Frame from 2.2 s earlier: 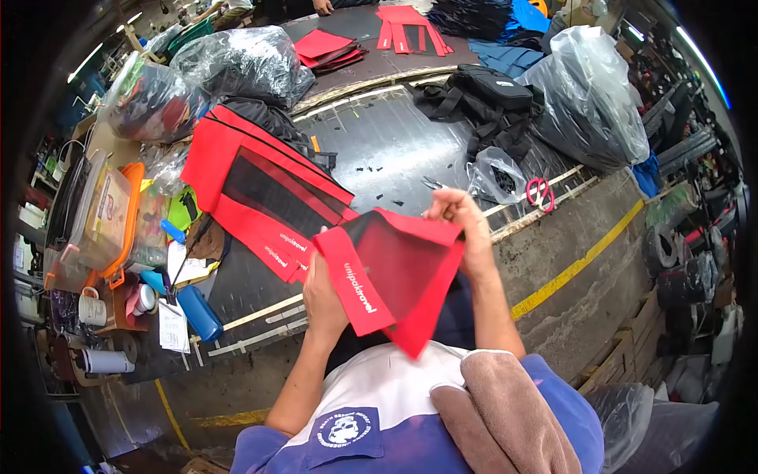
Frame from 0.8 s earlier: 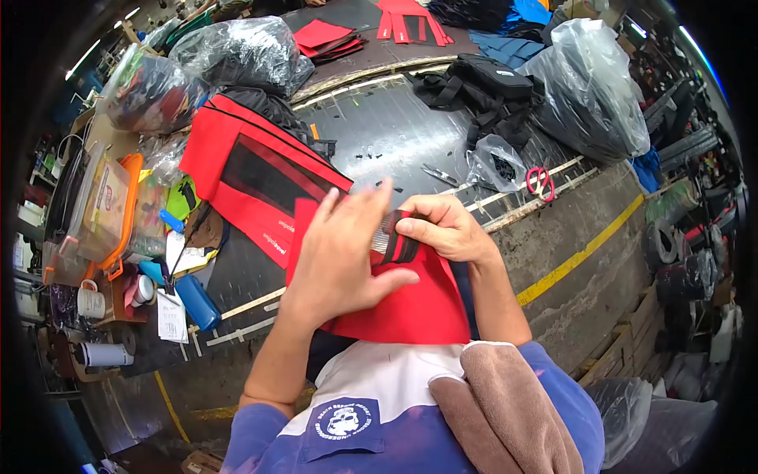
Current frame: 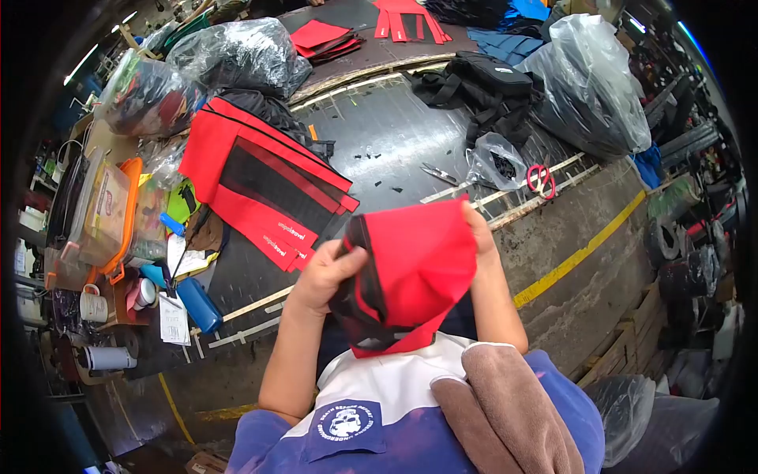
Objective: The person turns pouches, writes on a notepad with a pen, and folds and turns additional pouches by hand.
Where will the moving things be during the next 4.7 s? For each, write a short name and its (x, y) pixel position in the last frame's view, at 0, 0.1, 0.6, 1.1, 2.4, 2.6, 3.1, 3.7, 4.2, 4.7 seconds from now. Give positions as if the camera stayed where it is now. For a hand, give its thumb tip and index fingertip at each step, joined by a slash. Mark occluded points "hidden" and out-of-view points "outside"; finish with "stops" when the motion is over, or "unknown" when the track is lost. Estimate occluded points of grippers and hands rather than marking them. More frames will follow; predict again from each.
red fabric pouch with black mesh: (403, 275) (397, 279) (403, 204) (384, 258) (396, 246) (412, 270) (420, 293) (398, 264) (398, 146) (398, 146)
left hand: (370, 254)/(387, 251) (344, 245)/(364, 242) (351, 243)/(358, 219) (338, 250)/(348, 237) (335, 245)/(339, 228) (382, 307)/(386, 257) (394, 346)/(426, 312) (369, 309)/(380, 274) (163, 293)/(159, 301) (164, 309)/(162, 312)
right hand: (452, 200)/(431, 204) (468, 201)/(431, 205) (429, 200)/(418, 191) (425, 219)/(395, 218) (477, 196)/(455, 195) (447, 204)/(434, 209) (442, 187)/(435, 193) (405, 219)/(395, 209) (488, 144)/(484, 144) (408, 199)/(412, 185)

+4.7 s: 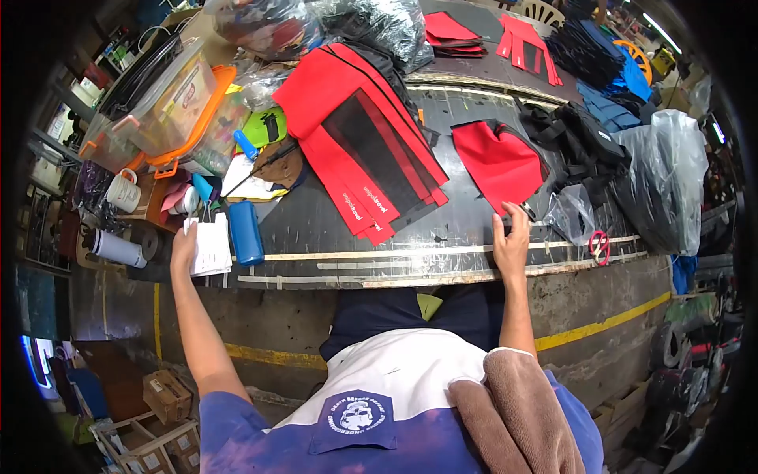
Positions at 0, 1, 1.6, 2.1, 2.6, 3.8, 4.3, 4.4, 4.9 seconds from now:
white notepad with binder clip: (210, 244) (448, 248) (422, 228) (469, 237) (470, 239) (464, 232) stops
clear ballpoint pen: hidden (475, 194) (516, 232) (543, 238) (534, 255) (502, 229) (503, 230) (510, 231) (514, 237)
left hand: (200, 224)/(196, 227) (451, 219)/(445, 217) (439, 196)/(471, 222) (456, 220)/(448, 213) (459, 217)/(459, 205) (441, 187)/(439, 179) stops
right hand: (498, 216)/(505, 205) (462, 212)/(465, 206) (506, 229)/(507, 206) (545, 227)/(543, 209) (530, 243)/(530, 228) (489, 222)/(487, 225) (490, 223)/(487, 225) (495, 225)/(492, 227) (502, 227)/(498, 225)

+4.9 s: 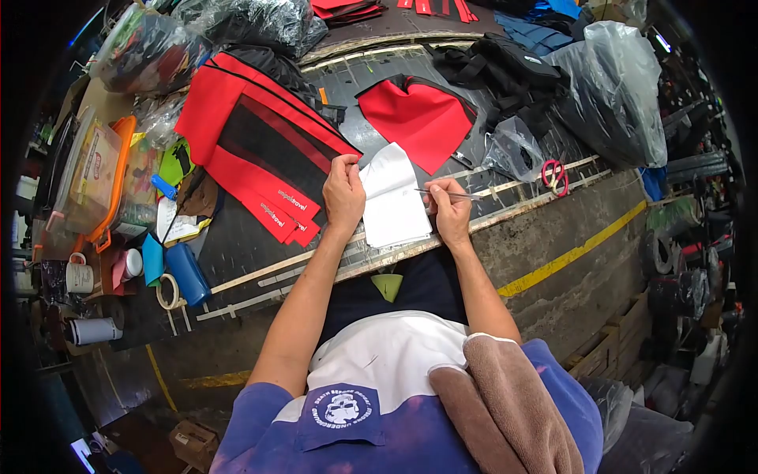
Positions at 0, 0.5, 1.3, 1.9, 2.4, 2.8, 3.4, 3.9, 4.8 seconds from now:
clear ballpoint pen: (449, 194) (442, 195) (434, 188) (434, 188) (435, 189) (443, 188) (446, 199) stops
left hand: (354, 165)/(353, 160) (356, 165)/(356, 160) (377, 175)/(368, 179) (367, 168)/(360, 176) stops
right hand: (432, 187)/(427, 187) (426, 189)/(423, 188) (416, 191)/(417, 194) (418, 190)/(418, 193) (421, 190)/(420, 193) stops

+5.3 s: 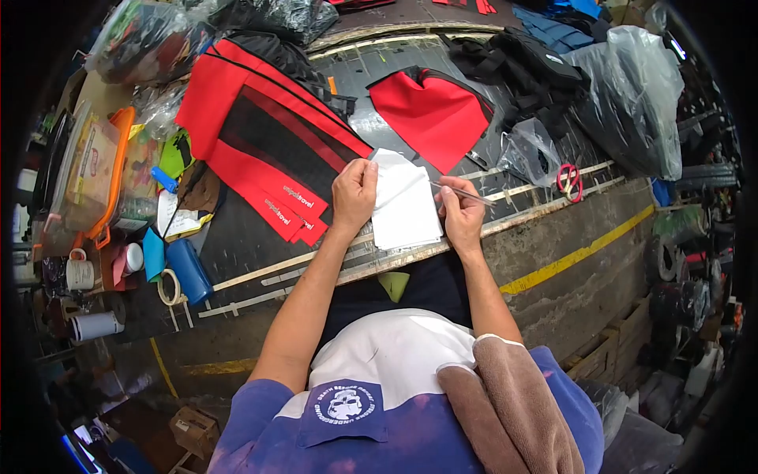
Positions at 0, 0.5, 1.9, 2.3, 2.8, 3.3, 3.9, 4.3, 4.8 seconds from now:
white notepad with binder clip: (404, 204) (404, 205) (403, 205) (402, 206) (401, 205) (401, 205) (402, 206) (404, 206) (420, 205)
clear ballpoint pen: (462, 194) (458, 191) (457, 195) (450, 204) (451, 204) (451, 205) (454, 205) (461, 198) (500, 221)
left hand: (373, 163)/(369, 172) (373, 165)/(371, 173) (375, 168)/(371, 176) (375, 168)/(371, 176) (376, 168)/(372, 176) (375, 168)/(372, 176) (375, 168)/(372, 176) (374, 167)/(371, 174) (422, 226)/(417, 192)
right hand: (444, 187)/(440, 183) (449, 186)/(442, 197) (436, 191)/(436, 189) (429, 203)/(430, 201) (431, 200)/(431, 198) (434, 205)/(434, 208) (438, 204)/(437, 206) (443, 195)/(441, 193) (491, 201)/(500, 193)

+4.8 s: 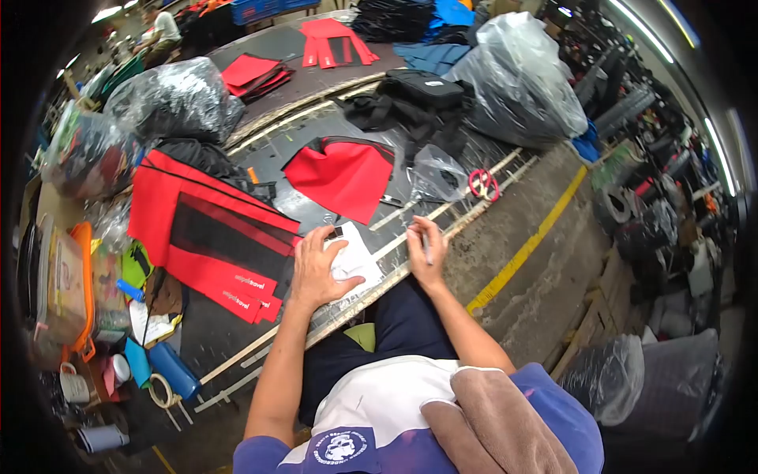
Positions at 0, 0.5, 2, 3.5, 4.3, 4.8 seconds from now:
clear ballpoint pen: (426, 245) (416, 242) (412, 274) hidden hidden (413, 273)
left hand: (358, 274)/(344, 247) (356, 281)/(346, 242) (306, 235)/(314, 242) (305, 234)/(309, 228) (341, 276)/(338, 242) (339, 278)/(337, 247)
right hand: (412, 232)/(417, 221) (400, 229)/(408, 220) (401, 270)/(411, 250) unknown

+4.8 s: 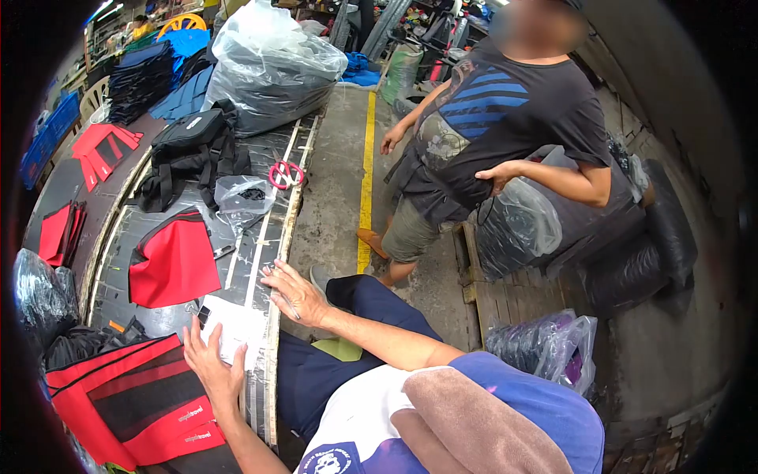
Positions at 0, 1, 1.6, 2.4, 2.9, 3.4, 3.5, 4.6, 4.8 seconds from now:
white notepad with binder clip: (232, 331) (218, 337) (221, 337) (221, 338) (221, 337) (223, 339) (223, 339) (234, 334) (234, 334)
left hand: (238, 348)/(214, 327) (164, 352)/(168, 331) (172, 349)/(179, 331) (174, 348)/(181, 331) (176, 348)/(183, 332) (176, 348)/(183, 332) (176, 348)/(183, 332) (248, 357)/(218, 327) (244, 357)/(215, 329)

